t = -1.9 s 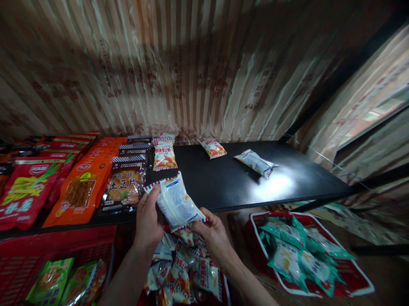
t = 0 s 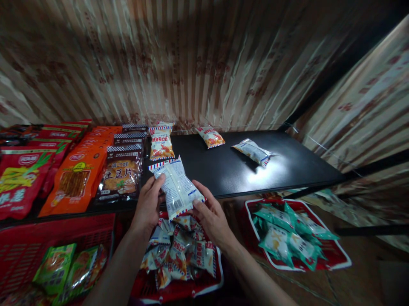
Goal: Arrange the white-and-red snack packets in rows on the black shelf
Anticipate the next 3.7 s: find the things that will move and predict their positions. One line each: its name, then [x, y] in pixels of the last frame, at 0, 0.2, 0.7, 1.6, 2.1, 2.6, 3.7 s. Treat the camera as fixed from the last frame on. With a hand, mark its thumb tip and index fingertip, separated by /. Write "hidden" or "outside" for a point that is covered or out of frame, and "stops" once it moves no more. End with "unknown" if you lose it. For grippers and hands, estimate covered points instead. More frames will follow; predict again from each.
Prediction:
white-and-red snack packet: [176, 187] [176, 186] [176, 190] [192, 177] [193, 183] [192, 179] [193, 174]
left hand: [167, 175]/[168, 176] [166, 175]/[168, 175] [171, 177]/[172, 179] [182, 189]/[188, 184] [180, 182]/[181, 178] [183, 188]/[181, 182] [180, 184]/[179, 180]
right hand: [195, 200]/[193, 184] [193, 200]/[193, 183] [196, 205]/[183, 191] [199, 196]/[202, 185] [205, 193]/[202, 182] [203, 188]/[200, 185] [198, 186]/[197, 181]

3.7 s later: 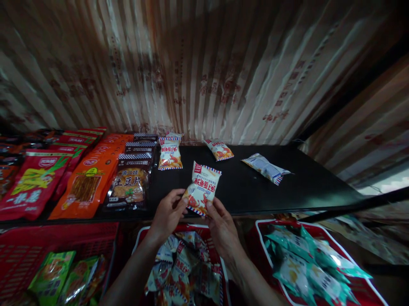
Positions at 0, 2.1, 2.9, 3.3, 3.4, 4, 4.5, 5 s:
white-and-red snack packet: [202, 188] [165, 160] stops
left hand: [189, 198]/[187, 193] [167, 185]/[165, 174] [167, 185]/[164, 173] [168, 185]/[165, 174] [169, 186]/[165, 173] [170, 188]/[170, 171] stops
right hand: [208, 201]/[206, 195] [177, 169]/[176, 163] [176, 170]/[178, 159] [176, 169]/[179, 159] [177, 170]/[179, 160] [178, 167]/[179, 157] [184, 148]/[184, 142] [178, 133]/[180, 131]

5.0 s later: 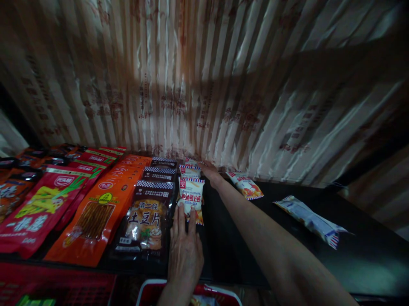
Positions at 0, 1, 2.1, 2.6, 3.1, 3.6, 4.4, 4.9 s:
white-and-red snack packet: [190, 198] [194, 201] [210, 214] stops
white-and-red snack packet: [245, 185] [245, 185] [237, 240] [237, 237] [235, 242] [221, 253] [219, 264] [219, 262]
left hand: [191, 235]/[193, 211] [191, 234]/[195, 210] [252, 273]/[224, 241] [243, 259]/[214, 228] [249, 276]/[218, 231] [194, 242]/[194, 234] [193, 235]/[193, 234] [205, 243]/[199, 235]
right hand: [198, 162]/[199, 160] [214, 174]/[212, 169] [246, 272]/[257, 238] [267, 286]/[261, 250] [256, 287]/[249, 272] [237, 287]/[235, 280] outside/[228, 286] [237, 305]/[231, 295]

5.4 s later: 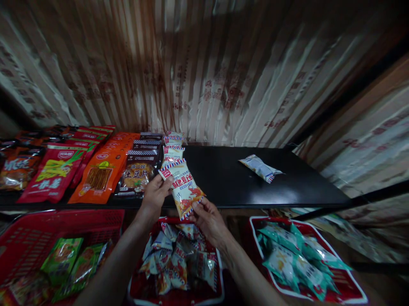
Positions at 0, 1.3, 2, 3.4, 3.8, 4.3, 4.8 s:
white-and-red snack packet: [183, 188] [187, 186] [190, 189] [186, 192] [185, 199] stops
left hand: [175, 177]/[175, 175] [187, 187]/[183, 182] [182, 185]/[182, 180] [173, 179]/[170, 176] [177, 182]/[173, 181] [170, 177]/[166, 180] [173, 178]/[168, 177]
right hand: [192, 204]/[192, 202] [192, 205]/[192, 200] [200, 211]/[202, 205] [205, 201]/[209, 203] [204, 205]/[209, 206] [206, 207]/[213, 209] [210, 201]/[211, 203]

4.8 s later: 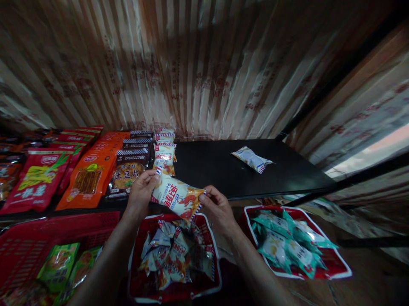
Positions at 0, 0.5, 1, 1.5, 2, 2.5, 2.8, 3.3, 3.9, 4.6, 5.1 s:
white-and-red snack packet: [177, 196] [180, 194] [184, 183] [180, 181] [176, 178] [185, 182] [182, 184] [177, 187] [179, 192] stops
left hand: [163, 175]/[159, 174] [162, 174]/[160, 175] [173, 183]/[177, 179] [183, 189]/[175, 175] [174, 182]/[161, 171] [182, 187]/[174, 175] [169, 177]/[171, 173] [157, 173]/[163, 173] [166, 176]/[166, 176] [160, 174]/[160, 180] [162, 176]/[163, 179]
right hand: [201, 196]/[203, 198] [203, 197]/[205, 195] [194, 208]/[192, 209] [180, 220]/[174, 219] [196, 194]/[200, 191] [189, 201]/[189, 196] [186, 203]/[187, 194] [183, 206]/[185, 201] [186, 206]/[186, 196] [195, 197]/[191, 188] [200, 193]/[195, 190]

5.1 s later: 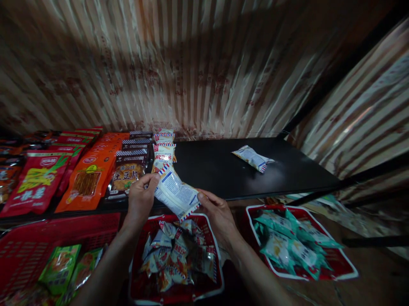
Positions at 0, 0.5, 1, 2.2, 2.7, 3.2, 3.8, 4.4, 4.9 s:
white-and-red snack packet: [176, 193] [179, 194] [182, 187] [178, 185] [177, 185] [179, 186] [192, 188] [188, 180] [176, 173]
left hand: [160, 177]/[162, 180] [165, 175]/[167, 180] [173, 181]/[176, 180] [167, 177]/[168, 176] [176, 181]/[174, 179] [181, 183]/[177, 183] [178, 180]/[178, 179] [185, 192]/[183, 186] [169, 186]/[166, 178]
right hand: [200, 194]/[195, 191] [202, 193]/[197, 191] [203, 191]/[201, 190] [189, 202]/[188, 192] [193, 205]/[195, 179] [193, 214]/[190, 186] [190, 204]/[198, 178] [197, 191]/[191, 185] [182, 188]/[180, 178]

